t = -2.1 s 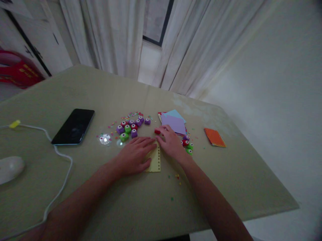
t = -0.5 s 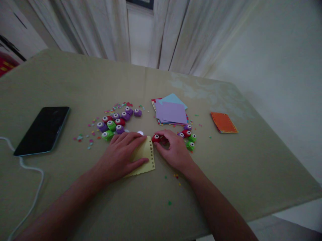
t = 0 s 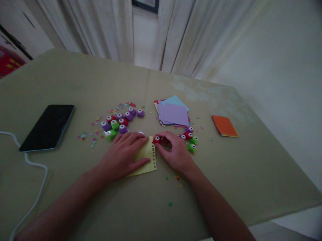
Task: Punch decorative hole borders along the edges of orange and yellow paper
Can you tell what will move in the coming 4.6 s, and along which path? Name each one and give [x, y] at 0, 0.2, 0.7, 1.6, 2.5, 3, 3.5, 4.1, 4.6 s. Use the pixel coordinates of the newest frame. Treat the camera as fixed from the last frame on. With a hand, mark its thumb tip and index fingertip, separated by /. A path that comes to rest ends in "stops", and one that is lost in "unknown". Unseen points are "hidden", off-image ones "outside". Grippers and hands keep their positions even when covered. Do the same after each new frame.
red craft punch: [157, 140] [156, 140] [155, 138] [155, 139] [155, 138] [155, 139] [155, 139] [154, 139] [174, 140]
right hand: [157, 144]/[155, 137] [157, 144]/[155, 138] [157, 142]/[154, 135] [157, 142]/[154, 137] [156, 134]/[157, 132] [153, 136]/[156, 134] [151, 137]/[161, 138] [149, 138]/[160, 137] [169, 135]/[171, 130]

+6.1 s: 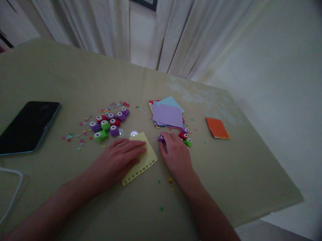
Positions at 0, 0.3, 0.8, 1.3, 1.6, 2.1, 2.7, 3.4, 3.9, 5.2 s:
yellow paper sheet: [139, 158] [139, 150] [139, 145] stops
purple craft punch: [161, 139] [157, 142] [158, 143] [157, 147] [158, 146] [157, 146] [154, 151] stops
left hand: [138, 158]/[146, 151] [139, 156]/[144, 145] [139, 159]/[140, 139] stops
right hand: [162, 142]/[159, 136] [158, 144]/[155, 139] [161, 147]/[155, 141] [159, 151]/[154, 146] [159, 149]/[155, 146] [158, 148]/[155, 144] [157, 153]/[152, 149] [156, 153]/[150, 149] [156, 153]/[150, 150] [155, 151]/[154, 148]

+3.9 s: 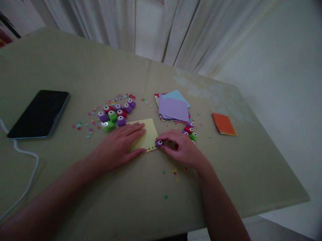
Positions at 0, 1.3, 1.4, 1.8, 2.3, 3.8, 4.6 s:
right hand: [161, 145]/[156, 142] [161, 143]/[159, 140] [162, 142]/[160, 140] [161, 142]/[160, 140] [159, 141]/[161, 137] [157, 144]/[164, 138] [161, 141]/[171, 137]

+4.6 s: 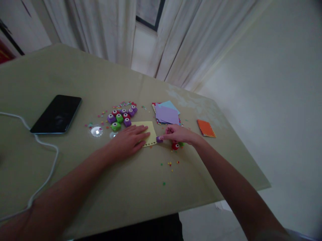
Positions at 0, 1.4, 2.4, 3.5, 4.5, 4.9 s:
yellow paper sheet: [145, 134] [140, 138] stops
purple craft punch: [127, 122] [160, 132] [153, 137] [154, 135] [154, 136] [151, 140]
right hand: [159, 139]/[166, 137] [160, 133]/[158, 130] [154, 139]/[153, 135] [155, 137]/[154, 133] [155, 138]/[154, 135] [152, 142]/[150, 139]

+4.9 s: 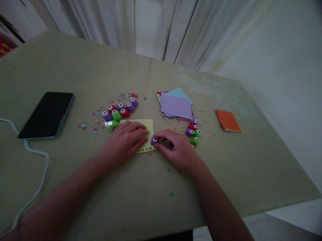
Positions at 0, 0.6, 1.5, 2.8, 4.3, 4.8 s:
left hand: [147, 138]/[148, 134] [148, 145]/[152, 133] stops
right hand: [155, 143]/[153, 139] [156, 144]/[153, 140] [156, 139]/[157, 135] [155, 141]/[160, 139] [171, 136]/[169, 127] [182, 128]/[180, 122]

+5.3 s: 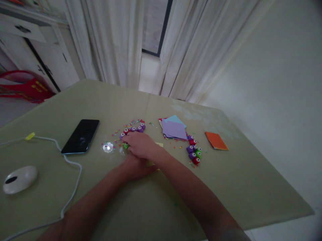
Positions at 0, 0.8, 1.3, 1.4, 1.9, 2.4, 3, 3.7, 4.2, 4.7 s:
yellow paper sheet: [157, 149] [150, 151] stops
green craft punch: [126, 145] [163, 151] [163, 152] [163, 153] [162, 152] [159, 154] [160, 154] [160, 154] [160, 155] [169, 151]
left hand: [154, 166]/[157, 151] [155, 158]/[155, 146] stops
right hand: [128, 146]/[123, 144] [163, 154]/[162, 148] [163, 156]/[161, 150] [163, 157]/[161, 150] [163, 156]/[161, 150] [162, 157]/[160, 151] [162, 157]/[160, 151] [166, 150]/[168, 155] [157, 138]/[163, 151] [167, 152]/[166, 152]

